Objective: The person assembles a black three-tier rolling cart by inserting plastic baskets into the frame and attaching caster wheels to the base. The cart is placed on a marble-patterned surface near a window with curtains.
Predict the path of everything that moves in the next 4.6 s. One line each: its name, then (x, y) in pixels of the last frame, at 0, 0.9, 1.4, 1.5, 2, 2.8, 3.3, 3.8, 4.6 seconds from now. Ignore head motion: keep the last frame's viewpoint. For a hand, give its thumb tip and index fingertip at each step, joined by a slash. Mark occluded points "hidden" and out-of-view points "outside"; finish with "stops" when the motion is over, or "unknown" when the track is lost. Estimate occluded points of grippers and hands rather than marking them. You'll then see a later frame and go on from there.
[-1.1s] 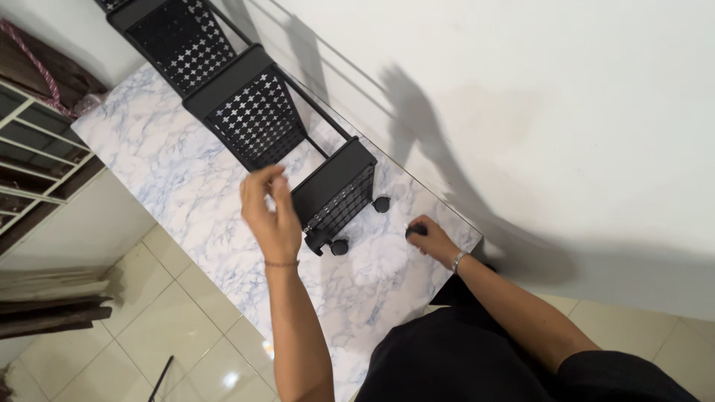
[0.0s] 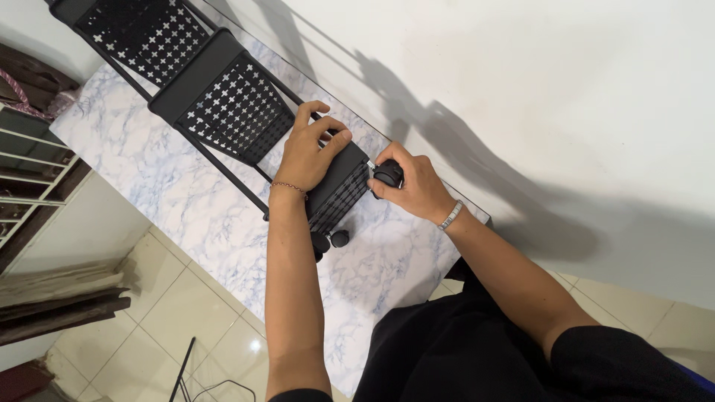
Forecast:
right hand: (369, 185)/(381, 166) (378, 163)/(386, 159) (376, 188)/(383, 160) (371, 188)/(379, 162) (368, 187)/(386, 162) (376, 179)/(383, 177) (366, 181)/(384, 159) (386, 204)/(433, 150) (369, 185)/(385, 152)

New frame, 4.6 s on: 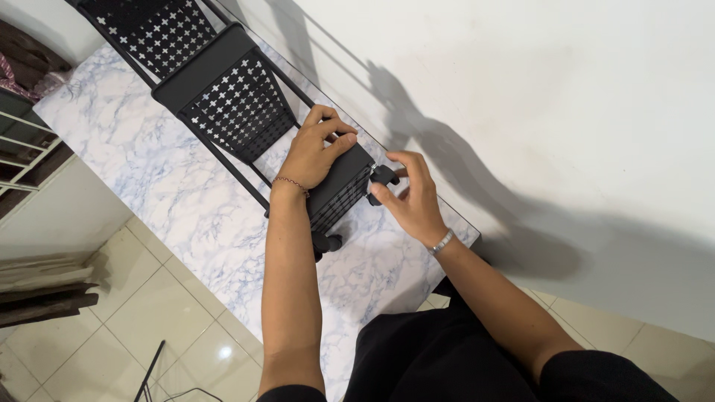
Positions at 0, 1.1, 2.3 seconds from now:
right hand: (372, 188)/(389, 156) (370, 171)/(381, 171) (364, 178)/(378, 166)

